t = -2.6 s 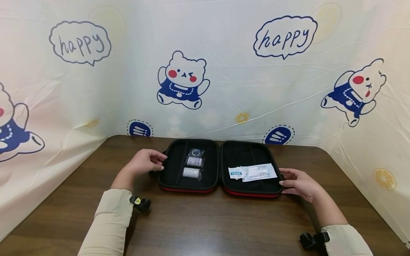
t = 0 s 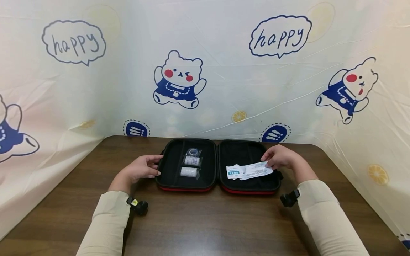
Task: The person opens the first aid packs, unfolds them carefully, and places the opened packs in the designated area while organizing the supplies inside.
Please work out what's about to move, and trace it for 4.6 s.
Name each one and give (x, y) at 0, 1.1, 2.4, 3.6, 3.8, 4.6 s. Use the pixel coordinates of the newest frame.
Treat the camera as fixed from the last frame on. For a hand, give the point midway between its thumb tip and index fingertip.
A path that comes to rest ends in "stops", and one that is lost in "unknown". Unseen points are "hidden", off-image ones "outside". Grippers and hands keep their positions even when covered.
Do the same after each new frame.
long white cotton swab packet: (256, 170) (266, 148) (265, 152) (256, 154) (253, 153) (246, 153)
right hand: (258, 164) (271, 143) (271, 150) (260, 151) (258, 150) (250, 150)

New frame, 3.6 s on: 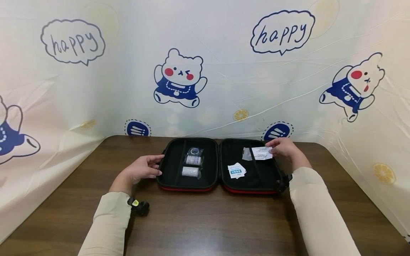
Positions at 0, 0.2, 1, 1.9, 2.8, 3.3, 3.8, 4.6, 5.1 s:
long white cotton swab packet: (258, 154) (255, 153) (249, 152) (247, 152) (243, 152) (243, 153) (239, 154) stops
right hand: (262, 150) (260, 149) (252, 149) (252, 148) (249, 151) (250, 150) (242, 150) (231, 164) (230, 169)

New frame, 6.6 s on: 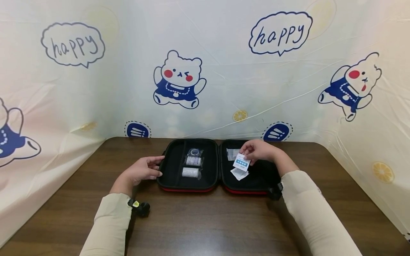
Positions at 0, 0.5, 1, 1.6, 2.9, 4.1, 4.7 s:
small wipe packet with blue label: (242, 163) (253, 161) (259, 157) (264, 158) (251, 163) (248, 166) (247, 167)
right hand: (237, 157) (248, 155) (257, 153) (263, 155) (251, 161) (251, 160) (243, 162)

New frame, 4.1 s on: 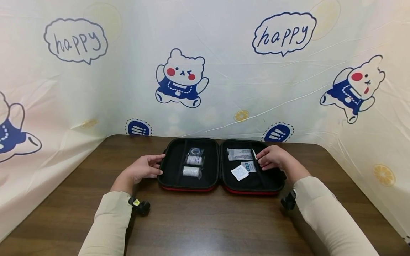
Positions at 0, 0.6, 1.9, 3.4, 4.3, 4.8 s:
small white wipe packet: (240, 173) (240, 173) (241, 173) (258, 171) (270, 170) (269, 173)
right hand: (252, 161) (244, 162) (237, 171) (255, 167) (267, 167) (266, 170)

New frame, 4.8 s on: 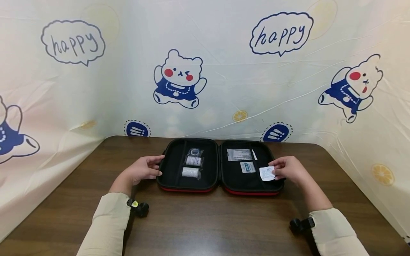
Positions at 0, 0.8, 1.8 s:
small white wipe packet: (268, 174) (256, 179) (254, 181)
right hand: (265, 170) (254, 174) (253, 177)

